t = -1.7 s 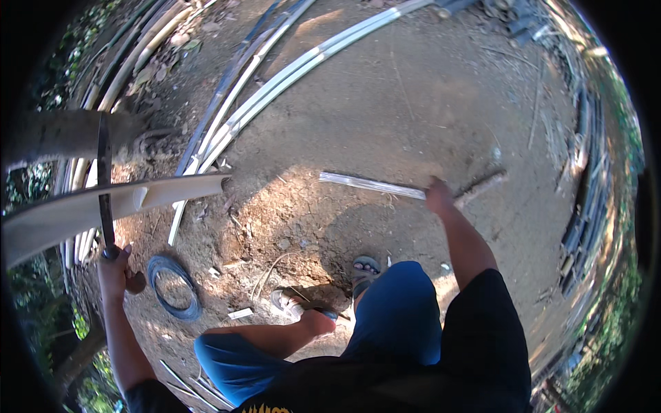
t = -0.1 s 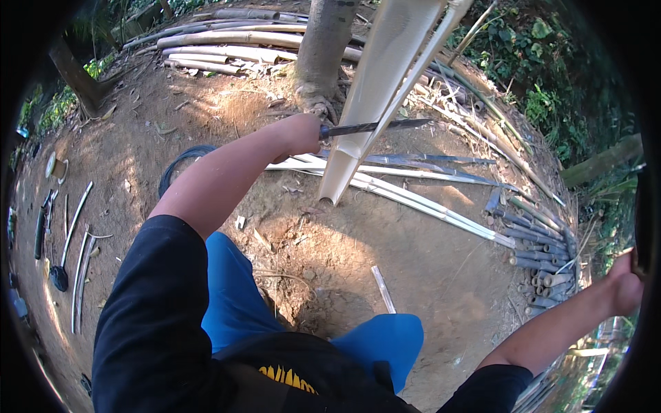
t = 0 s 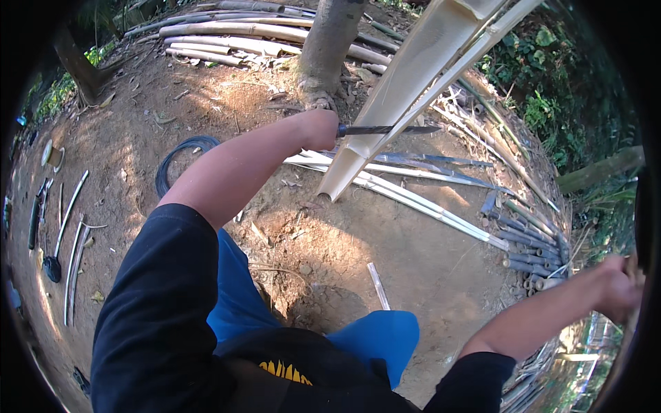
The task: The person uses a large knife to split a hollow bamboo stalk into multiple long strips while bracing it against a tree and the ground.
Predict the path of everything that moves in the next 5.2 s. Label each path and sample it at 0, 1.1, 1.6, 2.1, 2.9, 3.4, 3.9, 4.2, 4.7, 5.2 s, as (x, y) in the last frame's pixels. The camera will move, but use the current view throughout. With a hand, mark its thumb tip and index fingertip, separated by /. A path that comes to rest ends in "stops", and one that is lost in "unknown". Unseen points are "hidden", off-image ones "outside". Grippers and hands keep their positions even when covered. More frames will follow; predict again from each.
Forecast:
large machete knife: (372, 130) (347, 137) (354, 136) (355, 133) (366, 147) (364, 151) (374, 163) (373, 157) (354, 162) (358, 165)
wooden club: hidden (585, 174) hidden hidden hidden (483, 169) (405, 208) (546, 191) (402, 197) (406, 205)
wide half-split bamboo stalk: (423, 60) (390, 41) (397, 62) (396, 63) (414, 83) (440, 69) (463, 89) (448, 85) (424, 77) (443, 84)
thin bamboo strip: (454, 72) (422, 52) (418, 69) (417, 73) (438, 97) (465, 91) (484, 112) (476, 100) (454, 91) (465, 107)
left hand: (325, 145)/(320, 142) (311, 146)/(309, 146) (323, 151)/(326, 145) (329, 153)/(331, 148) (339, 165)/(341, 156) (336, 161)/(335, 157) (343, 168)/(343, 166) (339, 160)/(338, 159) (326, 168)/(325, 166) (330, 178)/(330, 176)

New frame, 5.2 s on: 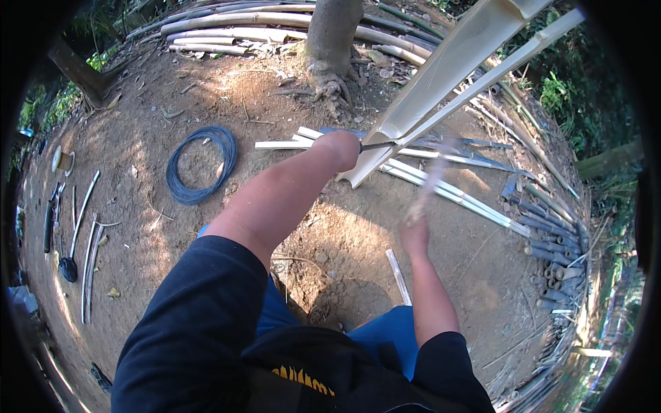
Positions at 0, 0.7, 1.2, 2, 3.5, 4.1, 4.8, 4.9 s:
large machete knife: (374, 146) (369, 172) (379, 184) (377, 185) (379, 190) (375, 209) (458, 210) (470, 208)
wooden club: (428, 188) (441, 252) stops
wide half-split bamboo stalk: (460, 57) (472, 52) (470, 70) (437, 56) (452, 51) outside outside outside
thin bamboo strip: (485, 81) (496, 72) (500, 80) (456, 76) (427, 106) stops
left hand: (345, 160)/(345, 158) (366, 186)/(356, 179) (410, 103)/(381, 47) (479, 72)/(459, 48) (486, 85)/(470, 47) unknown
right hand: (412, 222)/(425, 217) (388, 189)/(385, 194) (360, 198)/(358, 203) (372, 210)/(376, 209) (372, 210)/(375, 208) (363, 233)/(365, 241) (426, 239)/(431, 237) (433, 236)/(439, 234)

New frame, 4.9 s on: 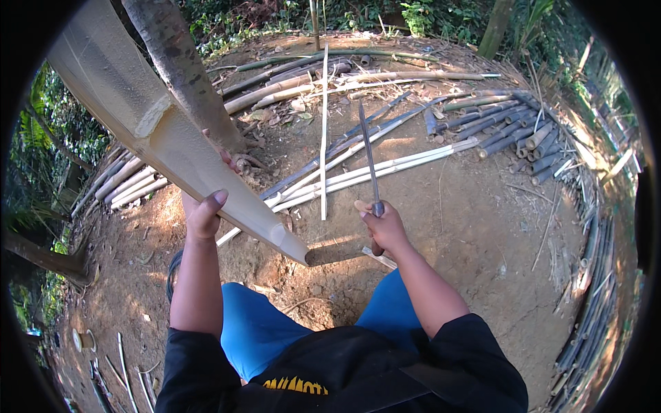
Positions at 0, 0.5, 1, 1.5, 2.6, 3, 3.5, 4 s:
large machete knife: (372, 173) (234, 39) (242, 59) (234, 89) (541, 351) (530, 364) outside outside
wide half-split bamboo stalk: (160, 134) (117, 83) (171, 10) hidden hidden hidden hidden hidden
left hand: (222, 193)/(217, 147) (239, 214)/(244, 191) (110, 107)/(123, 94) unknown
right hand: (360, 215)/(367, 210) (194, 137)/(239, 111) (191, 105)/(246, 102) (184, 126)/(235, 121) (534, 381)/(539, 371) (528, 395)/(531, 389) outside outside

